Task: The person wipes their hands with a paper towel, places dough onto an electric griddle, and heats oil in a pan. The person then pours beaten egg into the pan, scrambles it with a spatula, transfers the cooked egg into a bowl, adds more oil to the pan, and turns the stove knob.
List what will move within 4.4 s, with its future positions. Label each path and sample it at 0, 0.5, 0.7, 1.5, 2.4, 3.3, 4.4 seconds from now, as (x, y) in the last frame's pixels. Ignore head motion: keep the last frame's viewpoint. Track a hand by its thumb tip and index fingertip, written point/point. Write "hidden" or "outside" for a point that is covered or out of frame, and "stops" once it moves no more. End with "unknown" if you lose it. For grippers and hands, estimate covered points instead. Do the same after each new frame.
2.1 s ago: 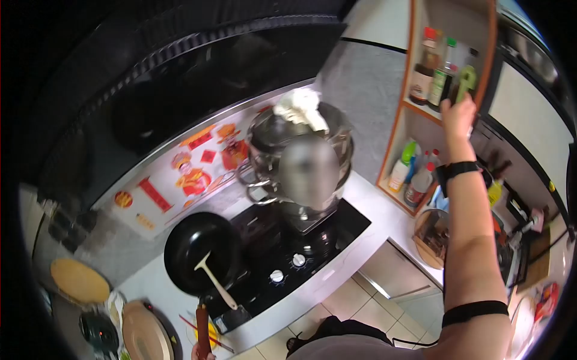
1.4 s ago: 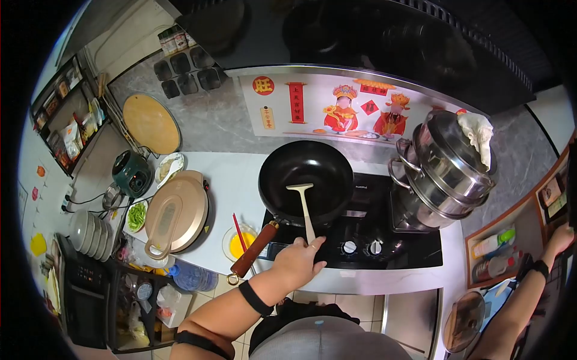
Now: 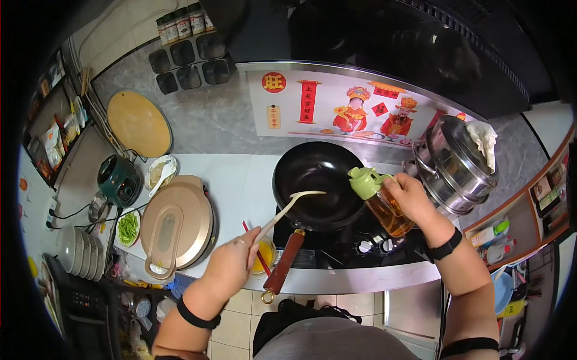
oil bottle with green lid: (381, 202) (362, 194) (354, 185) (364, 197) (387, 168) (466, 260) (475, 259)
cream spatula: (280, 215) (260, 211) (255, 208) (254, 204) (252, 197) (300, 195) (308, 209)
left hand: (255, 247)/(257, 232) (227, 263)/(228, 245) (220, 265)/(220, 247) (220, 264)/(220, 245) (216, 271)/(217, 251) (287, 275)/(283, 250) (302, 274)/(306, 252)
right hand: (388, 180)/(392, 189) (353, 168)/(364, 175) (343, 157)/(356, 166) (349, 169)/(365, 176) (415, 144)/(414, 163) (469, 264)/(462, 269) (464, 260)/(461, 257)

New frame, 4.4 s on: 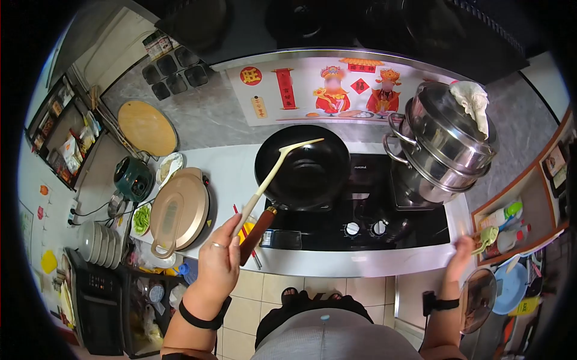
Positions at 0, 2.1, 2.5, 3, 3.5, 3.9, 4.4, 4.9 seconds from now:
cream spatula: (265, 184) (444, 273) (439, 274) (440, 271) (437, 272) (431, 274) (434, 279) (430, 272)
black wok with wooden handle: (302, 168) (305, 167) (300, 159) (289, 158) (298, 158) (304, 145) (291, 149) (300, 169)
left hand: (235, 238)/(236, 217) (278, 260)/(283, 255) (272, 263)/(273, 256) (236, 225)/(233, 228) (243, 249)/(252, 248) (273, 268)/(275, 258) (243, 239)/(245, 234) (250, 254)/(256, 251)
right hand: (461, 246)/(458, 243) (422, 334)/(413, 330) (418, 330)/(410, 327) (416, 328)/(408, 325) (417, 331)/(408, 327) (411, 333)/(403, 330) (412, 332)/(405, 329) (411, 328)/(403, 325)

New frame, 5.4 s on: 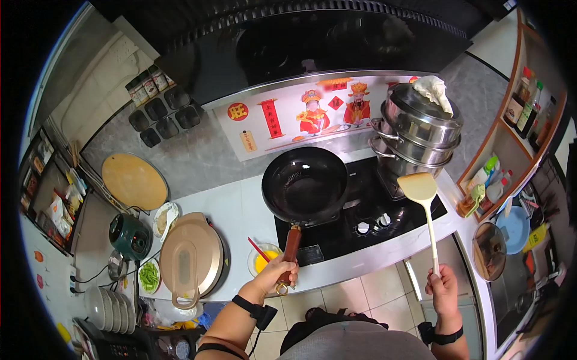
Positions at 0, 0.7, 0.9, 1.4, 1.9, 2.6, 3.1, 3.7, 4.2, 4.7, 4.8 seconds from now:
cream spatula: (430, 222) (421, 220) (418, 219) (414, 216) (404, 214) (402, 213) (387, 212) (379, 214) (408, 223) stops
pair of red chopsticks: (261, 253) (261, 253) (261, 253) (261, 253) (261, 253) (261, 253) (254, 261) (230, 224) (274, 205) (273, 205) (261, 208)
left hand: (294, 265)/(296, 261) (286, 263)/(288, 259) (284, 261)/(287, 259) (270, 258)/(276, 256) (281, 259)/(288, 256) (280, 284)/(287, 289) (277, 274)/(286, 274) (239, 255)/(244, 264) (255, 222)/(252, 224) (255, 233)/(254, 233) (255, 241)/(254, 241)
right hand: (432, 275)/(431, 273) (426, 269)/(424, 268) (423, 268)/(422, 267) (421, 266)/(420, 265) (414, 262)/(411, 262) (412, 261)/(411, 261) (403, 263)/(400, 263) (394, 263)/(392, 263) (412, 271)/(411, 270) stops

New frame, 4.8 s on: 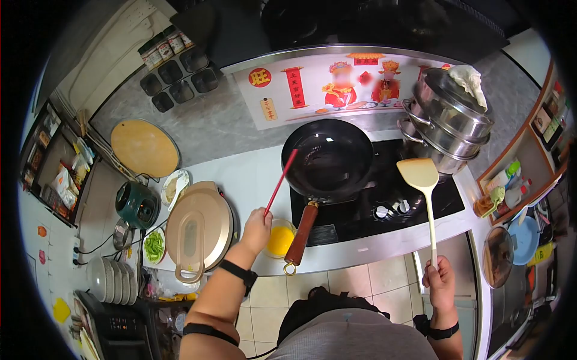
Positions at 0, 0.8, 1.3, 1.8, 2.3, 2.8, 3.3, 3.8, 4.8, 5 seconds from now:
cream spatula: (430, 212) (418, 206) (425, 208) (432, 208) (457, 216) (460, 222) (440, 219) (361, 173) (377, 142) (371, 136)
pair of red chopsticks: (280, 182) (245, 237) (235, 211) (254, 126) (312, 115) (337, 120) (358, 123) (363, 124) (360, 110) (360, 107)
clear glass egg bowl: (279, 238) (281, 238) (266, 227) (270, 156) (307, 146) (314, 146) (323, 129) (324, 125) (324, 122) (323, 119)
left hand: (269, 216)/(268, 216) (273, 250)/(272, 252) (251, 239)/(251, 239) (249, 161)/(249, 165) (293, 139)/(286, 140) (307, 135)/(303, 133) (317, 119)/(317, 116) (318, 115)/(319, 113) (315, 116)/(313, 109) (315, 114)/(313, 107)
right hand: (429, 267)/(428, 265) (421, 263)/(420, 263) (424, 264)/(423, 262) (428, 263)/(428, 261) (448, 266)/(446, 266) (450, 271)/(449, 270) (435, 279)/(437, 273) (378, 216)/(379, 192) (398, 173)/(396, 153) (394, 168)/(393, 150)

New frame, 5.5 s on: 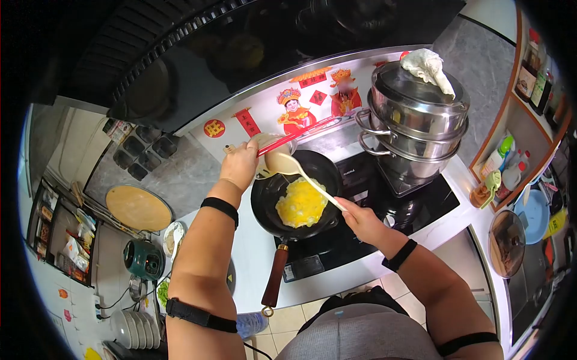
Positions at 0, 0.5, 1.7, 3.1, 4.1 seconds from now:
cream spatula: (312, 183) (308, 185) (320, 177) (316, 177) (312, 195)
right hand: (344, 213)/(339, 196) (340, 217)/(335, 199) (346, 218)/(342, 199) (344, 217)/(339, 200) (346, 226)/(340, 210)

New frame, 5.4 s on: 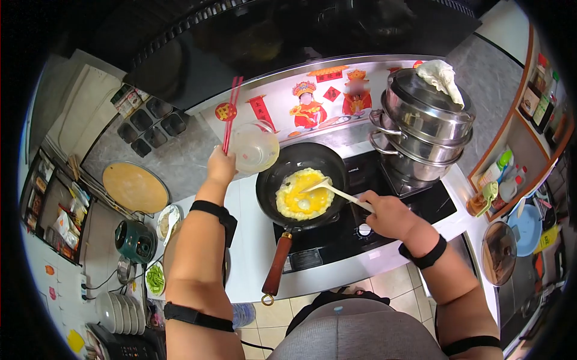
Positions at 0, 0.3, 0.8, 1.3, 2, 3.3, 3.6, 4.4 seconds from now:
cream spatula: (341, 193) (320, 199) (296, 191) (312, 187) (306, 177) (299, 192) (303, 192) (322, 193)
pair of red chopsticks: (231, 115) (189, 164) (209, 259) (230, 267) (227, 244) (240, 253) (241, 253) (229, 256)
clear glass egg bowl: (252, 148) (221, 181) (241, 271) (260, 275) (252, 255) (249, 258) (248, 257) (237, 255)
left hand: (230, 152)/(227, 150) (207, 195)/(206, 194) (231, 285)/(230, 281) (251, 290)/(250, 287) (237, 263)/(238, 266) (241, 276)/(236, 276) (242, 277)/(237, 275) (235, 287)/(239, 295)
right hand: (371, 214)/(364, 202) (349, 208)/(340, 202) (326, 201)/(321, 194) (338, 198)/(334, 194) (327, 191)/(324, 186) (325, 199)/(320, 193) (333, 195)/(327, 190) (351, 195)/(344, 191)

